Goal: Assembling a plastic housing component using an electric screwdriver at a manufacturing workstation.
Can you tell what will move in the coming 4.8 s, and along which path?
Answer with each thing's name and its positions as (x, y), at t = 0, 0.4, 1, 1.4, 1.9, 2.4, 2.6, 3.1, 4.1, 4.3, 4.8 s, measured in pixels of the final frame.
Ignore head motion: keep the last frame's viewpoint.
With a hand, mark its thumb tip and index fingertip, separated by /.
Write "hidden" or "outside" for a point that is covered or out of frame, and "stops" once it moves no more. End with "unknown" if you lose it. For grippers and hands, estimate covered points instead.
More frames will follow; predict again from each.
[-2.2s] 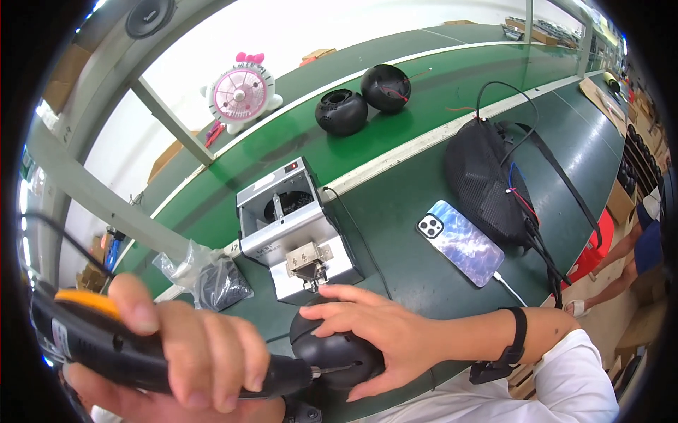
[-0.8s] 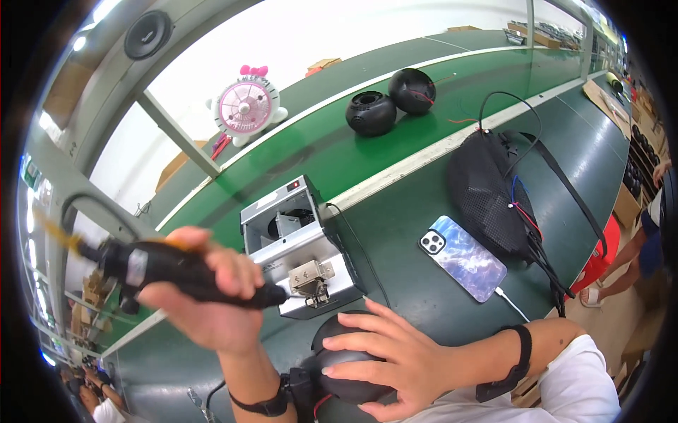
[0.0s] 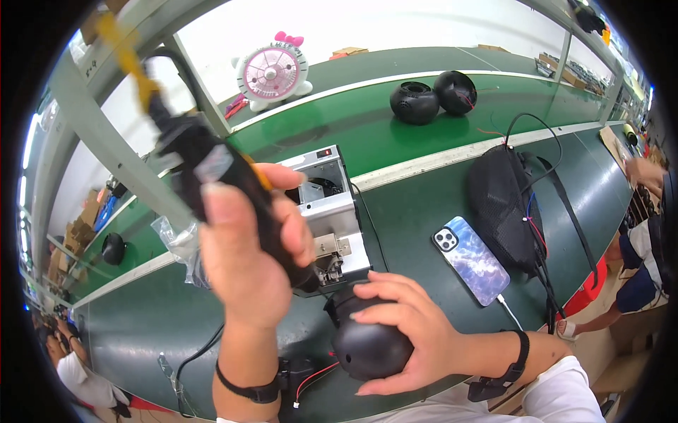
black electric screwdriver with orange trigger: (242, 206) (150, 261) (334, 232) (340, 237) (183, 285) (214, 146) stops
round black plastic housing: (371, 336) (373, 333) (402, 344) (399, 345) (365, 327) (358, 352) (322, 366) (131, 273) (223, 188) stops
round black plastic housing: (113, 249) (113, 249) (113, 249) (113, 249) (113, 249) (113, 249) (113, 249) (113, 249) (128, 234) (133, 231) (125, 230)
left hand: (178, 192)/(275, 177) (53, 287)/(189, 219) (183, 264)/(337, 320) (200, 274)/(327, 346) (162, 394)/(226, 259) (348, 396)/(337, 319) (302, 412)/(299, 339) (119, 273)/(133, 269) (151, 242)/(140, 247) (146, 234)/(126, 231) (144, 235)/(128, 238)
right hand: (364, 384)/(360, 317) (366, 383)/(360, 318) (374, 380)/(368, 323) (369, 385)/(362, 327) (367, 389)/(366, 317) outside/(362, 347) (379, 416)/(354, 359) (358, 367)/(351, 340) (358, 374)/(359, 353) (359, 379)/(360, 357) (353, 382)/(354, 359)

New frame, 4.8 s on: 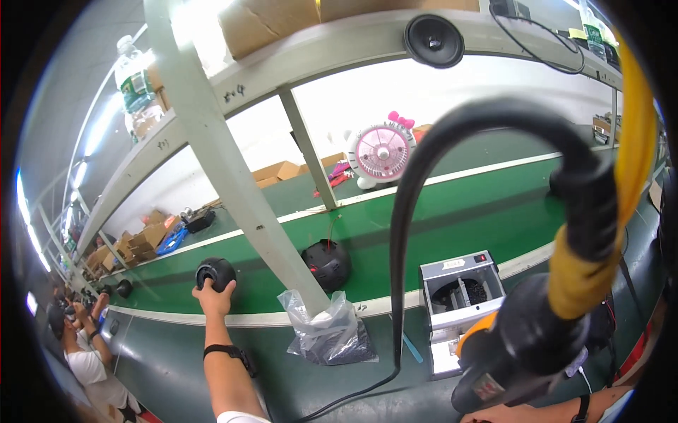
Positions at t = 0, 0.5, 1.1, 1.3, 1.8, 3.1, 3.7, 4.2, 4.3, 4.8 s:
round black plastic housing: (215, 276) (230, 395) (565, 401) (563, 383) (510, 391) (518, 399) (511, 397) (524, 405) (528, 413) outside
left hand: (231, 285)/(210, 280) (271, 381)/(228, 350) outside/(482, 386) outside/(480, 357) outside/(475, 364) outside/(497, 374) (486, 417)/(496, 361) (499, 415)/(501, 364) (500, 417)/(504, 369) (486, 415)/(499, 387)
right hand: outside outside outside/(511, 358) (521, 412)/(520, 346) (517, 415)/(509, 355) (520, 422)/(513, 373) (533, 405)/(515, 352) (552, 405)/(513, 358) (550, 417)/(509, 379) outside/(525, 405)

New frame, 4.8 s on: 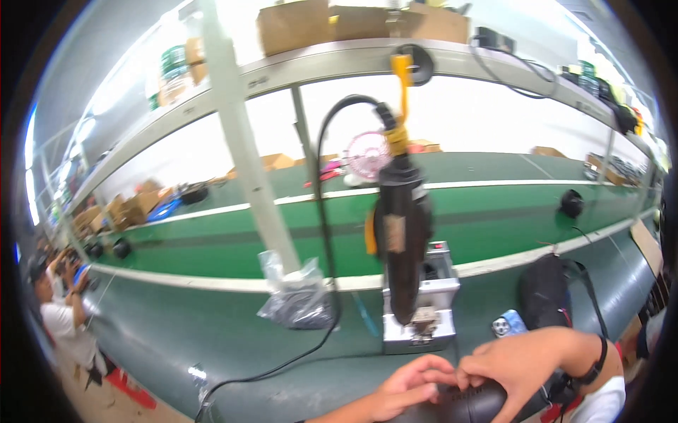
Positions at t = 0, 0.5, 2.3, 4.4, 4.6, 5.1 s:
round black plastic housing: (466, 404) (499, 248) hidden (526, 218) stops
left hand: (435, 388)/(451, 367) (448, 395)/(448, 384) (432, 391)/(435, 382) (451, 387)/(448, 381) stops
right hand: outside/(473, 380) (511, 279)/(505, 234) (547, 242)/(532, 203) (419, 309)/(416, 271) (419, 304)/(419, 272) (421, 298)/(425, 246)

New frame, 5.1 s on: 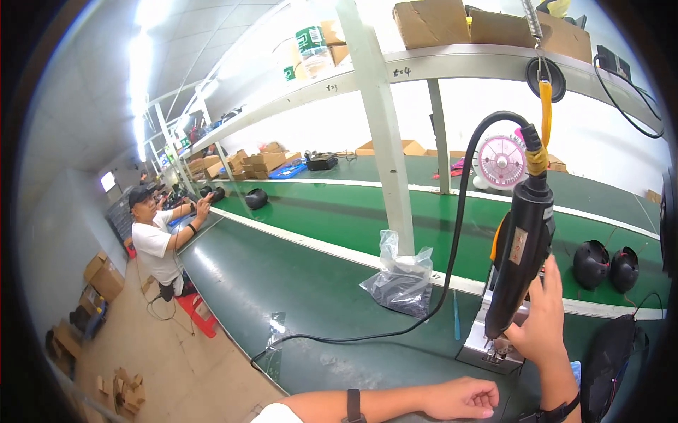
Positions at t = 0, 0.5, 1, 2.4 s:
left hand: (491, 416)/(492, 408) (488, 416)/(491, 409) (478, 419)/(484, 411) (487, 416)/(490, 408)
right hand: (507, 316)/(528, 266) (501, 319)/(517, 282) (522, 325)/(518, 285) (507, 329)/(511, 326)

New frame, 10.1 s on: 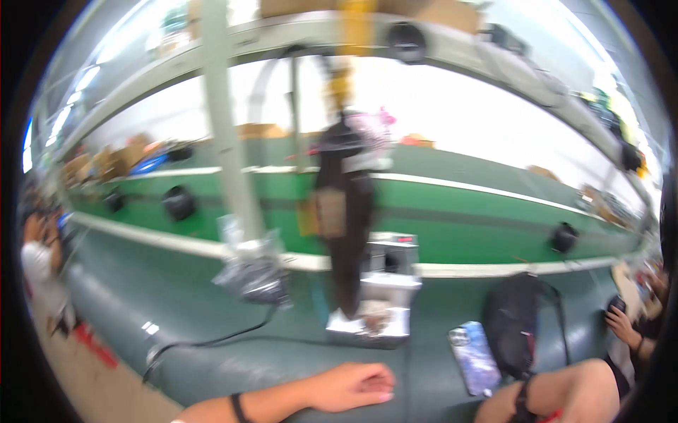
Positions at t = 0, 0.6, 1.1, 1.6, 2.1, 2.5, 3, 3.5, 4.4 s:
left hand: (387, 399)/(388, 386) (370, 393)/(376, 382) (375, 401)/(375, 391) (69, 253)/(154, 276) (65, 290)/(138, 259) outside/(279, 289) (145, 263)/(216, 276) (128, 227)/(195, 259) (188, 249)/(192, 255)

